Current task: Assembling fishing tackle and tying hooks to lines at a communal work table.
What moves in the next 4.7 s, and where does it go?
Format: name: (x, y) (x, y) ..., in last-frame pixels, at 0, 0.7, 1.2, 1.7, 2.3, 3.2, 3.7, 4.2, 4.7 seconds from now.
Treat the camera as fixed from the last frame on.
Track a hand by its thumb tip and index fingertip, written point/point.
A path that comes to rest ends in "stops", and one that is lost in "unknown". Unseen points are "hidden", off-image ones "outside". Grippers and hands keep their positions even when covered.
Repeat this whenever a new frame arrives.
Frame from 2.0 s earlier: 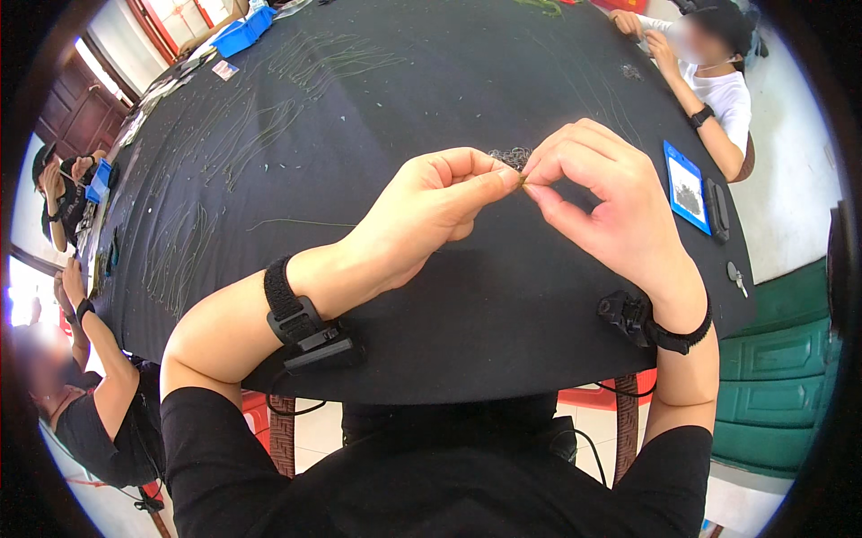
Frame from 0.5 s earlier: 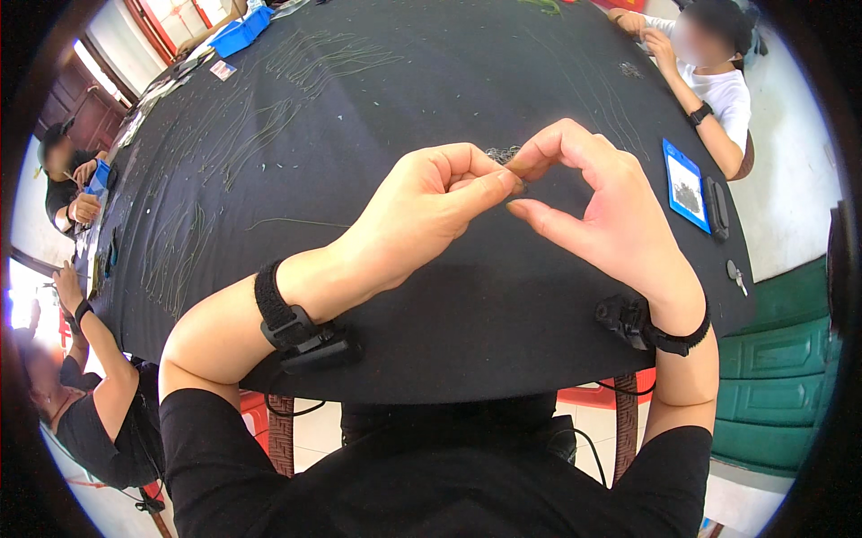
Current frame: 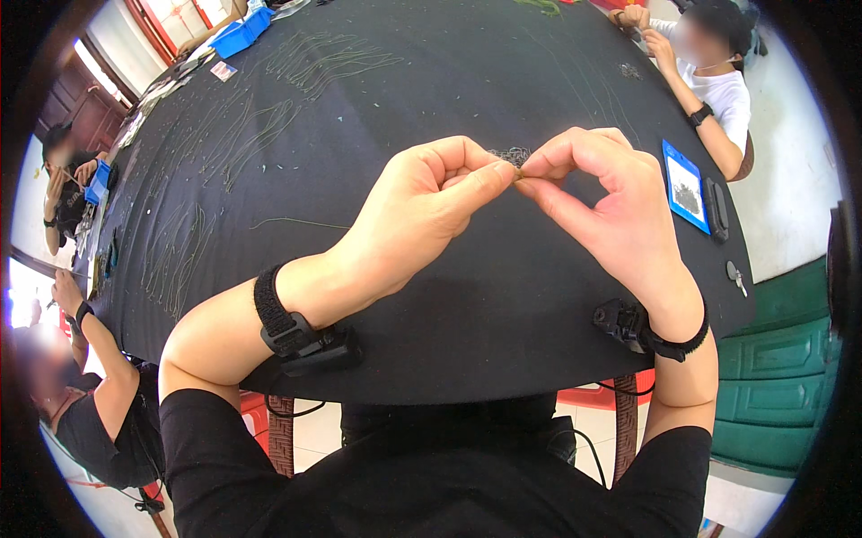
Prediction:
thin green fishing line: (345, 227) (341, 226) (339, 228) (465, 237) (575, 140) (523, 191) (540, 216) (527, 206) (518, 216)
small metal fishing hook: (519, 174) (520, 175) (521, 174) (523, 151) (500, 142) (516, 179) (519, 185) (521, 175) (514, 178)
left hand: (506, 171)/(503, 188) (510, 176)/(508, 189) (511, 174)/(507, 183) (513, 151)/(510, 158) (492, 144)/(491, 150) (508, 180)/(503, 187) (514, 184)/(505, 192) (511, 179)/(508, 187) (504, 177)/(496, 188)
right hand: (536, 188)/(540, 173) (542, 186)/(547, 173) (543, 177)/(550, 165) (480, 252)/(446, 228) (701, 88)/(692, 96) (567, 148)/(563, 145) (545, 156)/(545, 150) (540, 161)/(542, 152) (543, 179)/(546, 174)

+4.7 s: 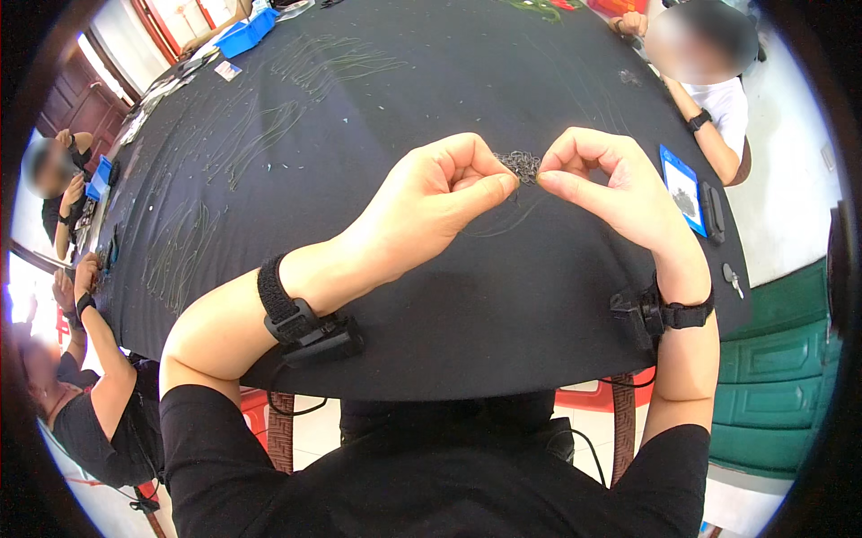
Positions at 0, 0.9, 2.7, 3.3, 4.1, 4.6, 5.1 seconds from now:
thin green fishing line: (521, 218) (508, 208) (502, 222) (505, 220) (506, 214) (512, 193) (504, 201)
right hand: (545, 183)/(548, 179) (538, 164)/(542, 168) (513, 204)/(527, 180) (521, 196)/(529, 172) (539, 184)/(535, 178) (535, 196)/(540, 185) (524, 174)/(522, 179)

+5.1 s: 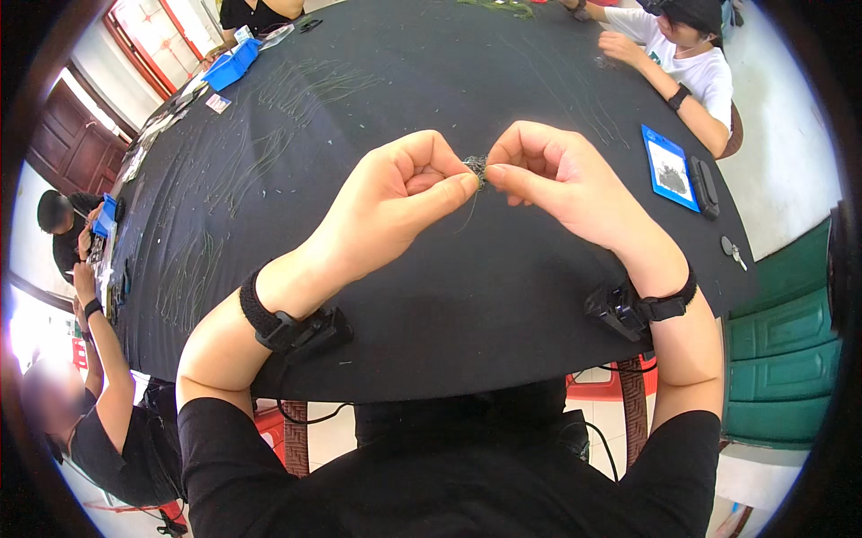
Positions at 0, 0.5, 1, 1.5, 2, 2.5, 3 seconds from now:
thin green fishing line: (475, 202) (462, 200) (455, 207) (471, 167) (473, 175) (462, 172) (472, 167)
small metal fishing hook: (480, 180) (461, 157) (459, 151) (464, 159) (475, 169) (461, 160) (477, 177)
left hand: (470, 181)/(458, 192) (455, 157)/(444, 166) (449, 150)/(441, 161) (452, 165)/(437, 172) (464, 179)/(448, 185) (448, 167)/(434, 173) (465, 184)/(444, 190)
right hand: (490, 173)/(492, 178) (473, 187)/(477, 195) (464, 188)/(465, 195) (496, 173)/(497, 167) (475, 174)/(479, 182) (482, 191)/(493, 187) (481, 162)/(481, 164)

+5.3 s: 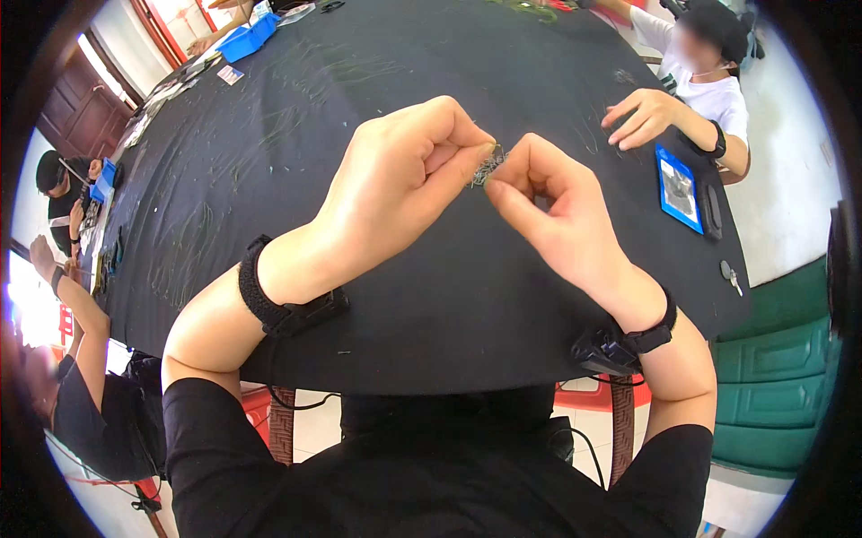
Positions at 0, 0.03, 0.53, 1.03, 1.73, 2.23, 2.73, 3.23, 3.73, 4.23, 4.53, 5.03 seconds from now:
thin green fishing line: (493, 155) (492, 155) (509, 156) (505, 164) (495, 160) (510, 157) (475, 147) (471, 190) (509, 168) (552, 80) (561, 76) (534, 106)
small metal fishing hook: (496, 143) (494, 142) (510, 163) (504, 158) (497, 146) (511, 172) (483, 111) (491, 116) (510, 159) (451, 95) (447, 90) (460, 106)
left hand: (480, 153)/(471, 152) (479, 151)/(471, 151) (491, 170)/(481, 163) (484, 161)/(480, 155) (481, 155)/(471, 152) (496, 178)/(484, 174) (466, 115)/(470, 123) (472, 111)/(477, 117) (495, 163)/(492, 159) (443, 97)/(443, 102) (439, 92)/(439, 98) (455, 106)/(454, 110)
right hand: (496, 184)/(501, 187) (497, 189)/(505, 190) (515, 157)/(514, 159) (514, 182)/(523, 180) (498, 184)/(509, 191) (516, 155)/(520, 151) (477, 244)/(482, 241) (499, 210)/(492, 176) (523, 177)/(529, 168) (655, 89)/(655, 95) (688, 92)/(687, 95) (662, 109)/(656, 107)

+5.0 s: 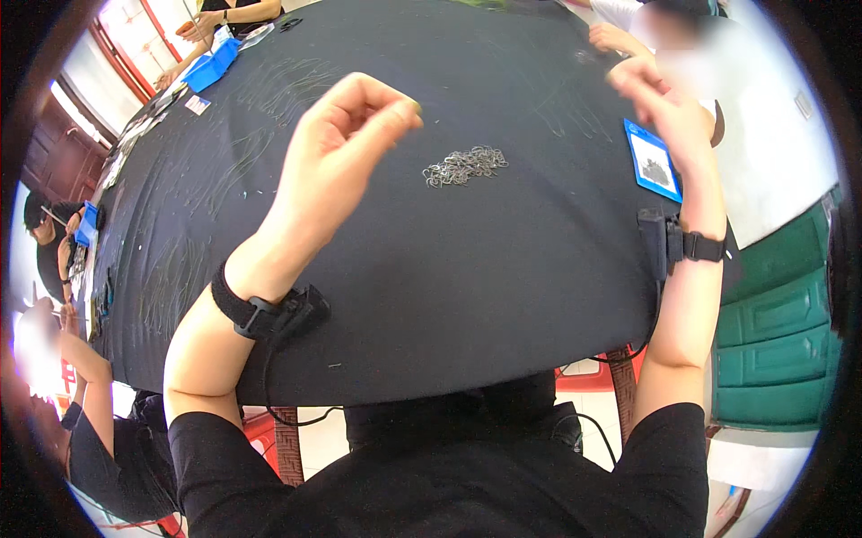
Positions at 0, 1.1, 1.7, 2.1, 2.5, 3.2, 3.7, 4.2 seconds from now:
thin green fishing line: (492, 100) (472, 169) (472, 176) (480, 177) (479, 177) (471, 176) stops
small metal fishing hook: (418, 109) (472, 165) (472, 171) (479, 178) (479, 178) (470, 170) stops
left hand: (412, 110)/(412, 114) (455, 176)/(444, 172) (462, 175)/(453, 186) (471, 181)/(462, 196) (469, 181)/(462, 196) (461, 176)/(452, 186) (449, 173)/(441, 169) (454, 176)/(448, 178)
right hand: (626, 86)/(619, 84) (483, 173)/(490, 173) (485, 175)/(490, 174) (492, 185)/(496, 181) (489, 182)/(494, 182) (483, 178)/(489, 175) (487, 171)/(486, 172) (489, 178)/(493, 171)

